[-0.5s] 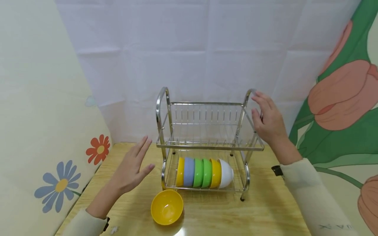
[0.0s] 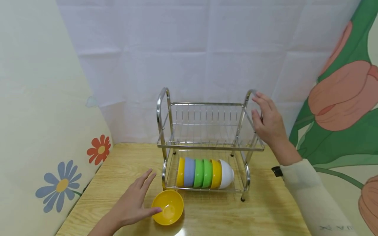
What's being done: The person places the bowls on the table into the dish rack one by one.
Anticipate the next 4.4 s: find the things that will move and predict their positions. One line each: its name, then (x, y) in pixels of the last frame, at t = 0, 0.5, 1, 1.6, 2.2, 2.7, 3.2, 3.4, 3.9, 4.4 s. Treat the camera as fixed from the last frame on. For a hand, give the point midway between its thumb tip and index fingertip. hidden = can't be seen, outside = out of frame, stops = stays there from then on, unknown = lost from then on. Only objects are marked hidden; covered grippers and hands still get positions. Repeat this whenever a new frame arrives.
yellow plastic bowl: (168, 207) (168, 207) (168, 207) (168, 207) (169, 207) (169, 209) (172, 209) (174, 208) (178, 201) (183, 195)
left hand: (160, 192) (165, 207) (168, 209) (169, 210) (170, 209) (170, 210) (173, 211) (175, 209) (179, 203) (184, 198)
right hand: (257, 103) (257, 103) (256, 103) (256, 104) (255, 105) (256, 104) (259, 112) (259, 125) (246, 159) (229, 176)

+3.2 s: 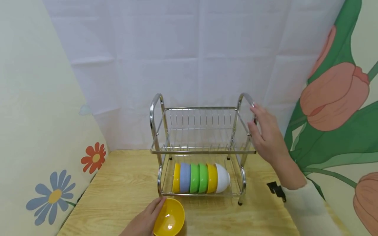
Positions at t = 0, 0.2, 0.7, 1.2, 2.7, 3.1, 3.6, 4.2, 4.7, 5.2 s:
yellow plastic bowl: (168, 217) (170, 216) (174, 209) (179, 202) (198, 191) (208, 181) (222, 172) (231, 171) hidden hidden
left hand: (170, 220) (171, 217) (175, 211) (180, 205) (198, 193) (197, 191) (176, 182) (143, 126) (163, 106) unknown
right hand: (252, 115) (253, 127) (241, 163) (225, 180) (206, 178) (214, 166) (227, 160) (229, 161) (220, 165) unknown

